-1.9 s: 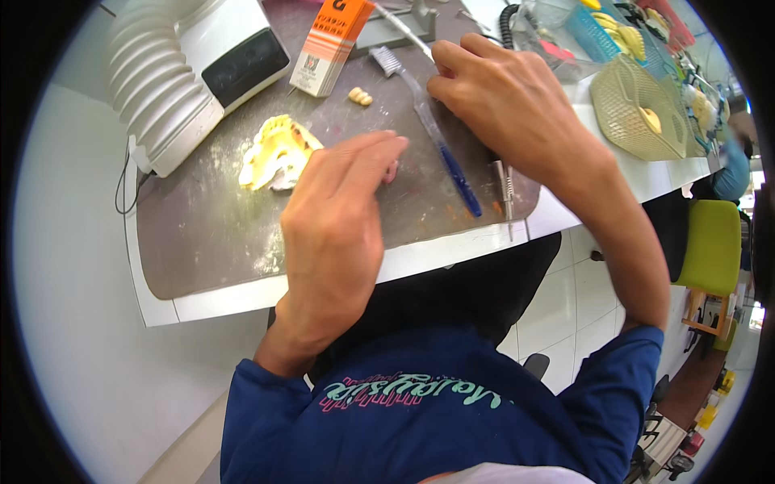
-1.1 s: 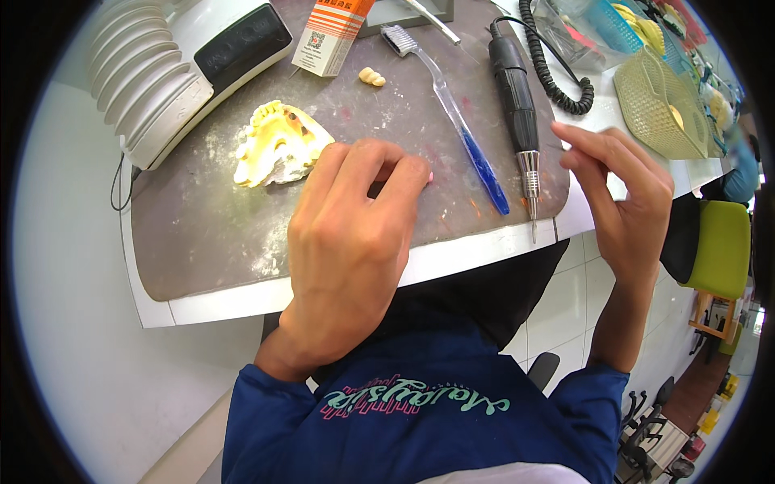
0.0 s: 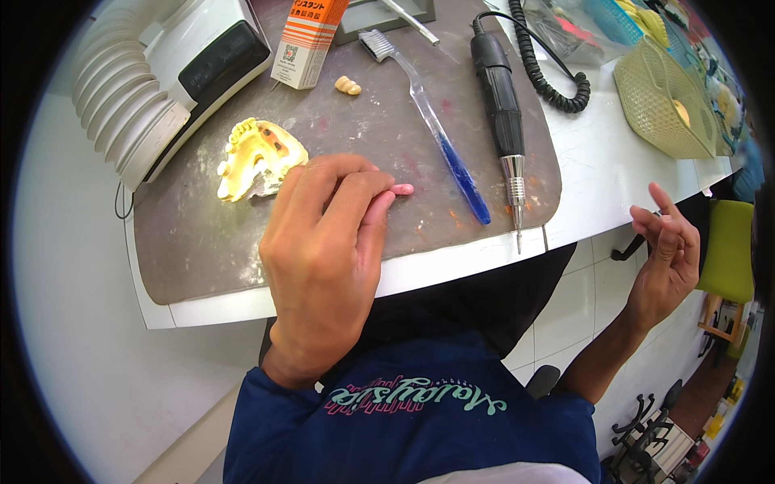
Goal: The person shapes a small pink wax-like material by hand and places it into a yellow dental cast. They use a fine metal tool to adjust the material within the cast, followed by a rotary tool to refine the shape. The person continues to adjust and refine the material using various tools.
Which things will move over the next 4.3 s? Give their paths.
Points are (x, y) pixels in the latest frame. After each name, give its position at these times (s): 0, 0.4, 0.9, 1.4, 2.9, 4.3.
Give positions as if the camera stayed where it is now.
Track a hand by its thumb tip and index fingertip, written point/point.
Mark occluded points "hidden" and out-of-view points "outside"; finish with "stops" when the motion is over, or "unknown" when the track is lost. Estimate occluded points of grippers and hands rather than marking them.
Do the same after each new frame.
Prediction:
small pink denture piece: (401, 190) (400, 203) (399, 205) (391, 204) (445, 245) (435, 243)
small metal bur: (658, 213) (660, 221) (655, 211) (651, 202) hidden (450, 254)
left hand: (384, 195)/(383, 181) (373, 207)/(389, 184) (368, 204)/(379, 182) (385, 216)/(394, 187) (453, 264)/(438, 193) (435, 257)/(414, 188)
right hand: (674, 225)/(661, 212) (660, 218)/(662, 199) (657, 211)/(661, 193) (655, 212)/(662, 204) (608, 261)/(618, 254) (476, 258)/(466, 241)

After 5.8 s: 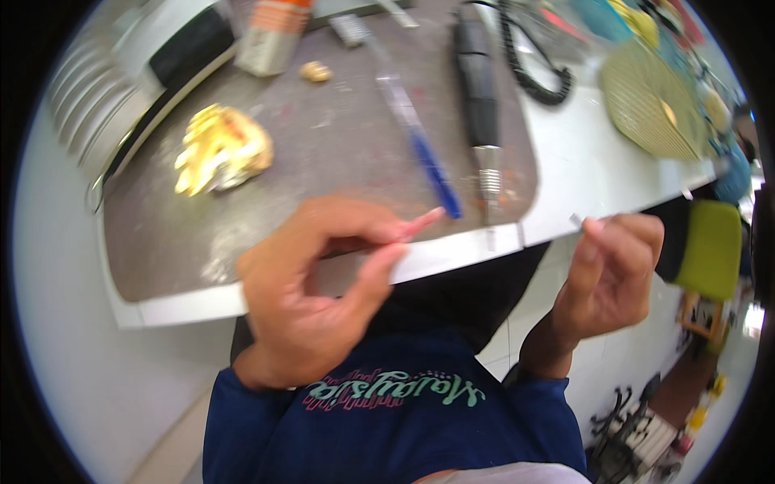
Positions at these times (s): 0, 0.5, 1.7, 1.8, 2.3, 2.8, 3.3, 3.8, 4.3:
small pink denture piece: (420, 224) (371, 234) (397, 227) (397, 227) (392, 226) stops
small metal bur: (576, 220) (616, 210) (627, 212) (574, 227) (399, 231) (390, 233) (390, 234) (387, 237) (383, 236)
left hand: (385, 240)/(376, 226) (354, 240)/(343, 224) (361, 226)/(363, 213) (360, 227)/(362, 213) (355, 232)/(360, 217) (359, 234)/(360, 221) (356, 235)/(357, 222) (356, 237)/(356, 231) (355, 238)/(356, 234)
right hand: (576, 228)/(591, 212) (624, 226)/(628, 216) (620, 225)/(629, 213) (573, 241)/(587, 222) (437, 247)/(421, 227) (434, 252)/(405, 233) (428, 251)/(405, 234) (433, 249)/(402, 237) (425, 252)/(405, 237)

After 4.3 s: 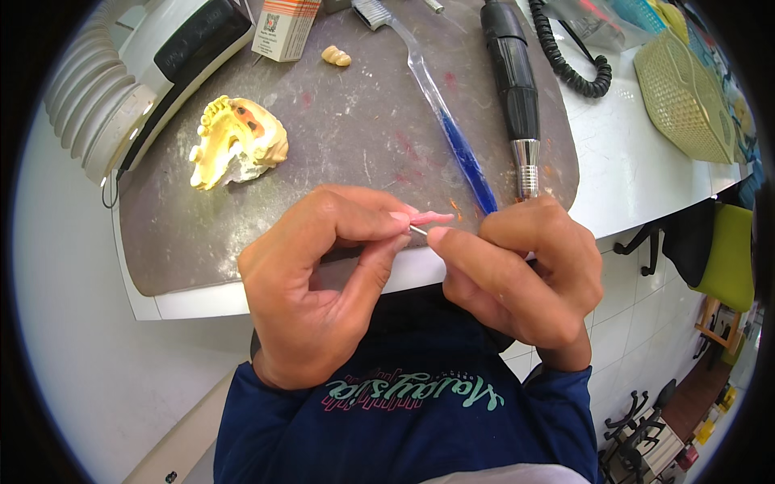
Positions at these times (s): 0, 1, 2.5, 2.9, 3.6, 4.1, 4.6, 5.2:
small pink denture piece: (429, 218) (332, 214) (284, 113) (209, 107) (203, 127) (204, 148) (202, 146) hidden
small metal bur: (419, 230) (453, 30) stops
black rotary handpiece: (515, 87) (515, 87) (515, 87) (515, 87) (515, 87) (511, 42) (523, 8) (532, 20)
left hand: (389, 231)/(392, 228) (316, 228)/(301, 214) (187, 206)/(198, 167) (210, 143)/(223, 99) (180, 130)/(208, 101) (184, 139)/(213, 110) (188, 138)/(211, 108) (176, 136)/(190, 120)
right hand: (462, 249)/(445, 234) (388, 219)/(367, 183) (298, 111)/(302, 96) (210, 94)/(224, 85) unknown

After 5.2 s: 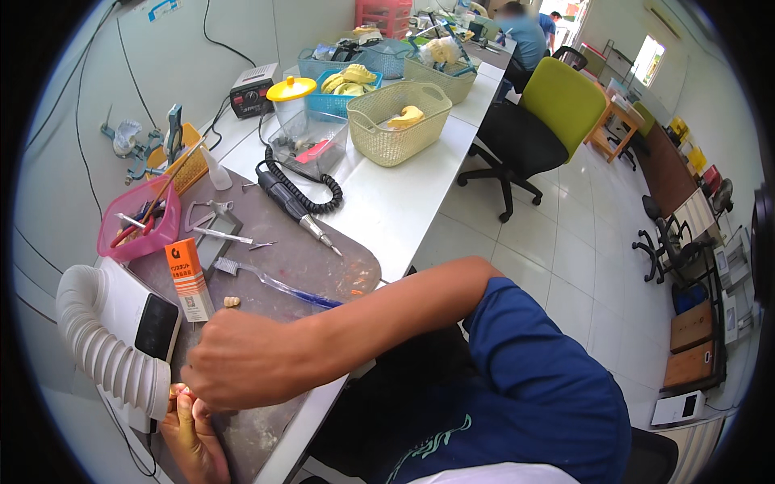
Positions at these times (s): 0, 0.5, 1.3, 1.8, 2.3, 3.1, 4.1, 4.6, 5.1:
small pink denture piece: hidden hidden hidden hidden hidden (201, 375) (205, 385) (230, 354) (256, 323)
left hand: (177, 392)/(177, 381) (187, 392)/(186, 382) (171, 390)/(182, 374) (195, 395)/(179, 368) (191, 385)/(194, 370) (203, 386)/(194, 368) (201, 391)/(200, 377) (244, 400)/(198, 372) (277, 382)/(214, 339)
right hand: (221, 381)/(218, 369) (201, 390)/(201, 378) (197, 372)/(195, 364) (201, 379)/(199, 370) (196, 343)/(191, 339) (204, 368)/(198, 358) (215, 377)/(203, 373) (250, 290)/(240, 288) (268, 314)/(255, 313)

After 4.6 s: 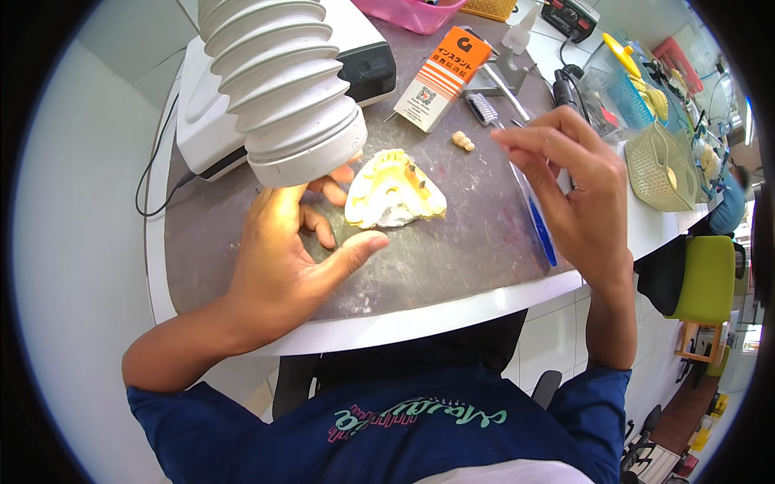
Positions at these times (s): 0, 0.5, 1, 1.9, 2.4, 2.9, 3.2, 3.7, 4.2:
small pink denture piece: (416, 184) (467, 184) (461, 176) (429, 222) (400, 236) (408, 235) (417, 247) (405, 254) (410, 252)
yellow dental cast: (394, 191) (401, 185) (404, 223) (390, 219) (387, 227) (390, 231) stops
left hand: (370, 239)/(347, 163) (425, 255)/(420, 155) (404, 274)/(413, 196) (391, 263)/(364, 214) (393, 265)/(369, 216) (399, 266)/(370, 215) (396, 273)/(374, 216) (399, 274)/(376, 211) (396, 275)/(388, 247)
right hand: (513, 158)/(508, 147) (488, 190)/(477, 176) (483, 181)/(487, 170) (454, 220)/(441, 205) (428, 233)/(415, 221) (430, 237)/(416, 217) (440, 247)/(428, 234) (436, 251)/(432, 237) (437, 251)/(425, 234)

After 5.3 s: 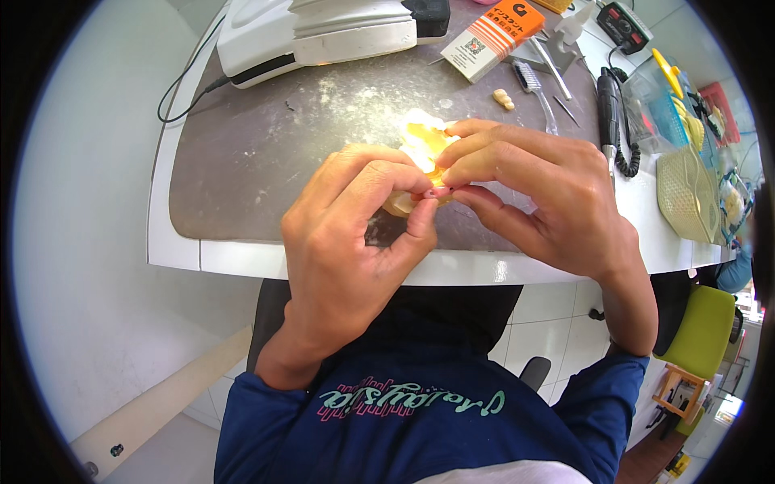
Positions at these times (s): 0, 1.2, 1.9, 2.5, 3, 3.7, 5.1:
small pink denture piece: (437, 192) (419, 192) (429, 196) (436, 196) (433, 189) (424, 165) (423, 174)
yellow dental cast: (423, 163) (424, 166) (429, 166) (436, 166) (428, 165) (400, 167) (400, 171)
orange and white box: (493, 39) (493, 39) outside outside (469, 0) stops
thin metal screwdriver: hidden hidden (469, 41) (469, 41) (459, 42) (505, 142) (473, 156)
left hand: (414, 199)/(421, 186) (422, 197)/(418, 185) (435, 213)/(428, 188) (442, 218)/(431, 179) (420, 216)/(426, 154) (399, 171)/(395, 127) (410, 186)/(398, 126)
right hand: (471, 197)/(467, 177) (669, 96)/(664, 89) (558, 2)/outside outside (492, 41)/(485, 26) (515, 152)/(516, 136) (478, 152)/(505, 155)

